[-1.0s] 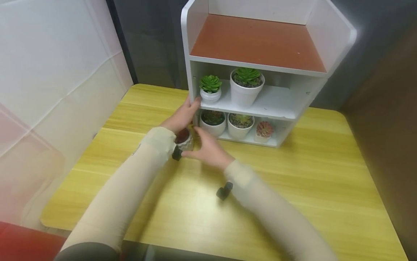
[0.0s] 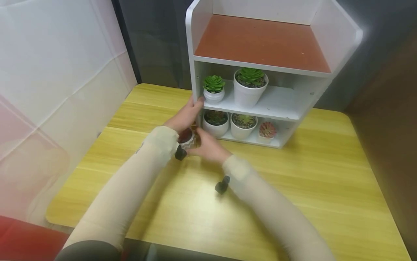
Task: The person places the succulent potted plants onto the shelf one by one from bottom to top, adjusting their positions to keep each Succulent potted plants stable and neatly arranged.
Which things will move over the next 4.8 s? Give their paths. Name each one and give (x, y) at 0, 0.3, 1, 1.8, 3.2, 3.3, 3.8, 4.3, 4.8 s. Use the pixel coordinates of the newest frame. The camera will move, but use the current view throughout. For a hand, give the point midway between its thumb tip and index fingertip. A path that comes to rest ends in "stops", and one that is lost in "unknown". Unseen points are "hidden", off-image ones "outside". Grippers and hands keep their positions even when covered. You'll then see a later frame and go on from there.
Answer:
red succulent in white scalloped pot: (187, 139) (187, 139) (187, 139) (188, 140) (201, 145) (202, 146) (209, 148) (211, 150) (213, 148)
right hand: (180, 139) (179, 138) (176, 137) (178, 138) (193, 144) (194, 144) (200, 148) (201, 149) (204, 147)

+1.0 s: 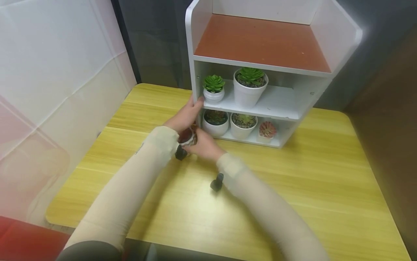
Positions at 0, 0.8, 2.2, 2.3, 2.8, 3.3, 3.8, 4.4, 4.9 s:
red succulent in white scalloped pot: (186, 139) (188, 140) (201, 145) (202, 146) (209, 148) (211, 149) (213, 147) (231, 146) (251, 145)
right hand: (176, 136) (178, 138) (192, 143) (194, 144) (200, 147) (201, 149) (204, 147) (223, 144) (244, 144)

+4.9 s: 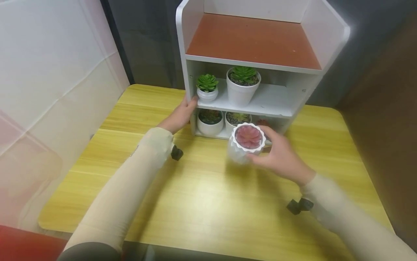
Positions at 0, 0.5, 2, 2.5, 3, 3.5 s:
red succulent in white scalloped pot: (246, 143) (265, 131) (273, 103) (273, 101) (274, 97) (275, 96)
right hand: (238, 143) (257, 130) (266, 102) (267, 98) (268, 94) (270, 91)

